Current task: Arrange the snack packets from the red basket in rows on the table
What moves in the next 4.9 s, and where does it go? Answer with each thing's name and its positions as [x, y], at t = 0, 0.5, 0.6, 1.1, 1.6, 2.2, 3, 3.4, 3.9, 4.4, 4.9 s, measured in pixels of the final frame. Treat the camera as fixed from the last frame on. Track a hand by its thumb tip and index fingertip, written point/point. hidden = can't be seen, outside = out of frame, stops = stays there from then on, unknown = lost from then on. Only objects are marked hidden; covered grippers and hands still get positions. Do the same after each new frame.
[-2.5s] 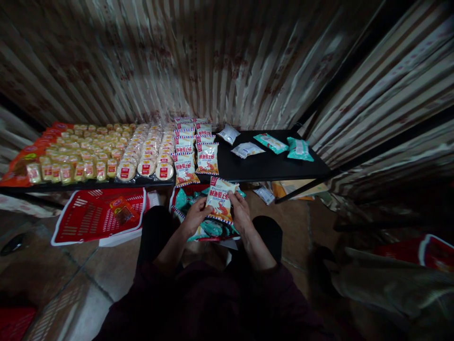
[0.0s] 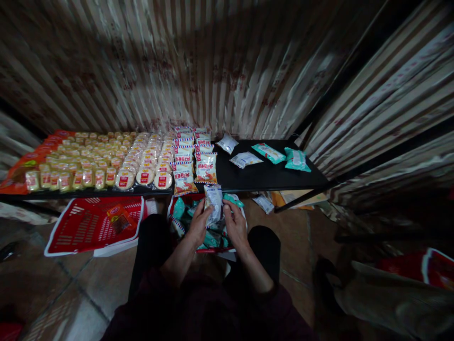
white snack packet with red lettering and striped edges: [214, 204] [221, 201] [222, 200] [220, 200] [221, 196] [228, 184] [233, 169] [234, 164] [237, 164] [231, 157] [233, 156]
left hand: [213, 206]/[209, 197] [211, 206]/[212, 198] [213, 207]/[213, 198] [215, 211]/[208, 195] [212, 206]/[211, 194] [216, 195]/[219, 184] [228, 181]/[226, 170] [231, 175]/[228, 165] [235, 174]/[232, 164] [232, 168]/[225, 159] [235, 167]/[228, 157]
right hand: [226, 207]/[222, 201] [217, 212]/[223, 197] [220, 210]/[224, 197] [224, 206]/[225, 193] [227, 202]/[230, 192] [233, 191]/[235, 182] [235, 175]/[240, 168] [237, 170]/[240, 164] [240, 168]/[243, 165] [235, 163]/[236, 158] [236, 161]/[238, 156]

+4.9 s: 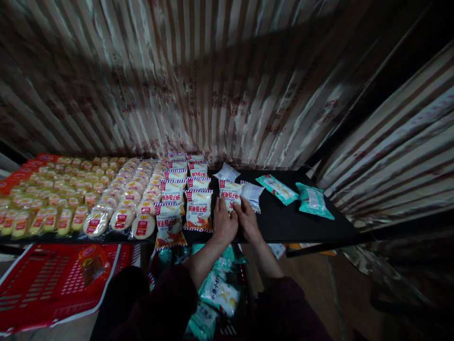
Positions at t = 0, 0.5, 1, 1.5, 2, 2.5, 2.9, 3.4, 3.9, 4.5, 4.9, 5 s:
white snack packet with red lettering and striped edges: [230, 195] [226, 192] [224, 202] [201, 216] [199, 215] stops
left hand: [233, 212]/[224, 196] [231, 211]/[221, 195] [227, 236]/[220, 211] [201, 248]/[197, 224] [197, 239]/[192, 220] [195, 235]/[195, 217] [194, 233]/[196, 216] [194, 236]/[194, 218] [187, 239]/[185, 220] [178, 232]/[174, 215] stops
right hand: [234, 203]/[237, 194] [231, 200]/[234, 191] [231, 212]/[234, 201] [207, 227]/[213, 214] [201, 223]/[215, 206] [201, 220]/[214, 204] [200, 218]/[212, 201] [199, 220]/[215, 202] [197, 221]/[216, 203] [196, 217]/[214, 200] stops

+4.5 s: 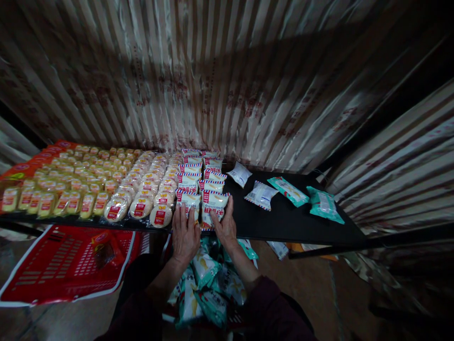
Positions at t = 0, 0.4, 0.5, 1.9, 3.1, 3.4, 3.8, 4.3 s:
white snack packet with red lettering and striped edges: [261, 195] [261, 195] [261, 195] [261, 195] [261, 195] [261, 195] [262, 193] [256, 210]
left hand: [195, 225]/[193, 208] [196, 223]/[194, 206] [196, 223]/[193, 206] [197, 223]/[194, 207] [205, 237]/[206, 220] [226, 248]/[234, 232] [250, 208]/[246, 200] unknown
right hand: [213, 212]/[231, 197] [212, 210]/[229, 196] [213, 210]/[229, 196] [210, 212]/[227, 197] [235, 210]/[241, 197] [239, 200]/[243, 187] [254, 203]/[258, 192] [257, 226]/[257, 211]

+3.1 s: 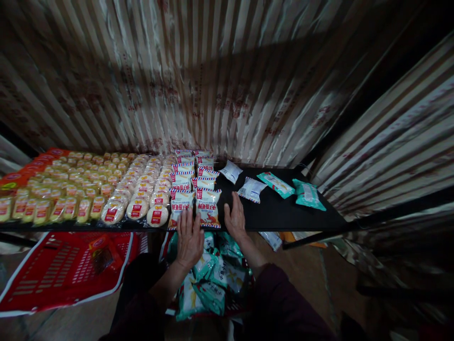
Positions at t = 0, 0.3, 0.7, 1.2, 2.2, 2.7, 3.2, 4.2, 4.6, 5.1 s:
white snack packet with red lettering and striped edges: [252, 189] [252, 189] [252, 187] [248, 203] [241, 241] [235, 256] [235, 261] [220, 264] [217, 259] [221, 266]
left hand: [200, 231]/[200, 214] [220, 240]/[226, 224] [241, 202]/[238, 195] unknown
right hand: [227, 204]/[232, 192] [231, 195]/[234, 183] [245, 198]/[249, 187] [248, 218]/[247, 205] [241, 262]/[241, 243] [237, 272]/[239, 251] [247, 272]/[243, 261] [237, 270]/[235, 263] [231, 269]/[230, 261] [227, 263]/[226, 248]

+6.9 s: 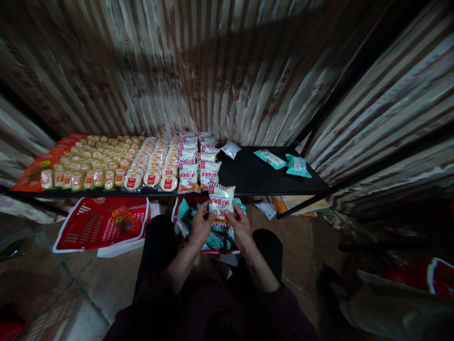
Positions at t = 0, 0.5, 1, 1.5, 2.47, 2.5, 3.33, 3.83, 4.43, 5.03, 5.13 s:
white snack packet with red lettering and striped edges: [221, 203] [221, 199] [213, 202] [216, 213] [222, 208] [222, 208] [235, 207] [233, 207] [236, 194] [233, 187] [229, 187]
left hand: [216, 212]/[211, 205] [221, 212]/[216, 201] [217, 208]/[215, 205] [214, 210]/[215, 206] [219, 216]/[217, 206] [219, 216]/[217, 206] [224, 218]/[227, 211] [228, 215]/[223, 208] [230, 204]/[228, 196] [227, 198]/[225, 192] [223, 197]/[220, 191]
right hand: [226, 211]/[228, 203] [226, 211]/[230, 201] [213, 223]/[216, 207] [228, 209]/[226, 202] [229, 209]/[233, 200] [229, 210]/[234, 200] [237, 213]/[243, 202] [239, 209]/[239, 201] [242, 203]/[241, 196] [238, 194]/[237, 189] [234, 194]/[233, 189]

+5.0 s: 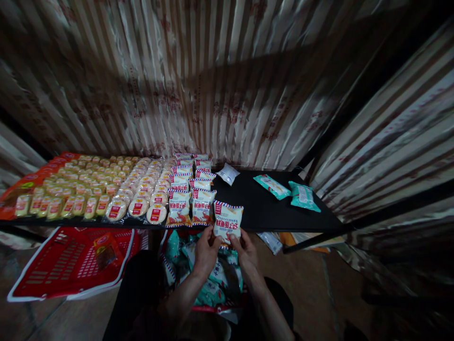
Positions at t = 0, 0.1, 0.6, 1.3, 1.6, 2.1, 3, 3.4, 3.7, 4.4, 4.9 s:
white snack packet with red lettering and striped edges: [227, 224] [223, 223] [207, 214] [206, 215] [205, 214] [206, 215] [217, 215] [233, 209] [231, 206] [226, 193] [227, 193]
left hand: [220, 238]/[218, 228] [215, 237]/[212, 227] [201, 229]/[197, 220] [200, 229]/[195, 219] [201, 229]/[195, 219] [201, 228]/[195, 216] [211, 229]/[207, 218] [228, 225]/[220, 210] [230, 227]/[221, 207] [229, 208]/[223, 195] [227, 205]/[223, 192]
right hand: [232, 235]/[232, 225] [228, 234]/[228, 225] [213, 225]/[214, 217] [211, 224]/[213, 214] [211, 223]/[214, 214] [210, 223]/[214, 215] [220, 222]/[223, 216] [236, 215]/[237, 212] [235, 211]/[236, 210] [231, 199]/[230, 195] [235, 187]/[232, 188]

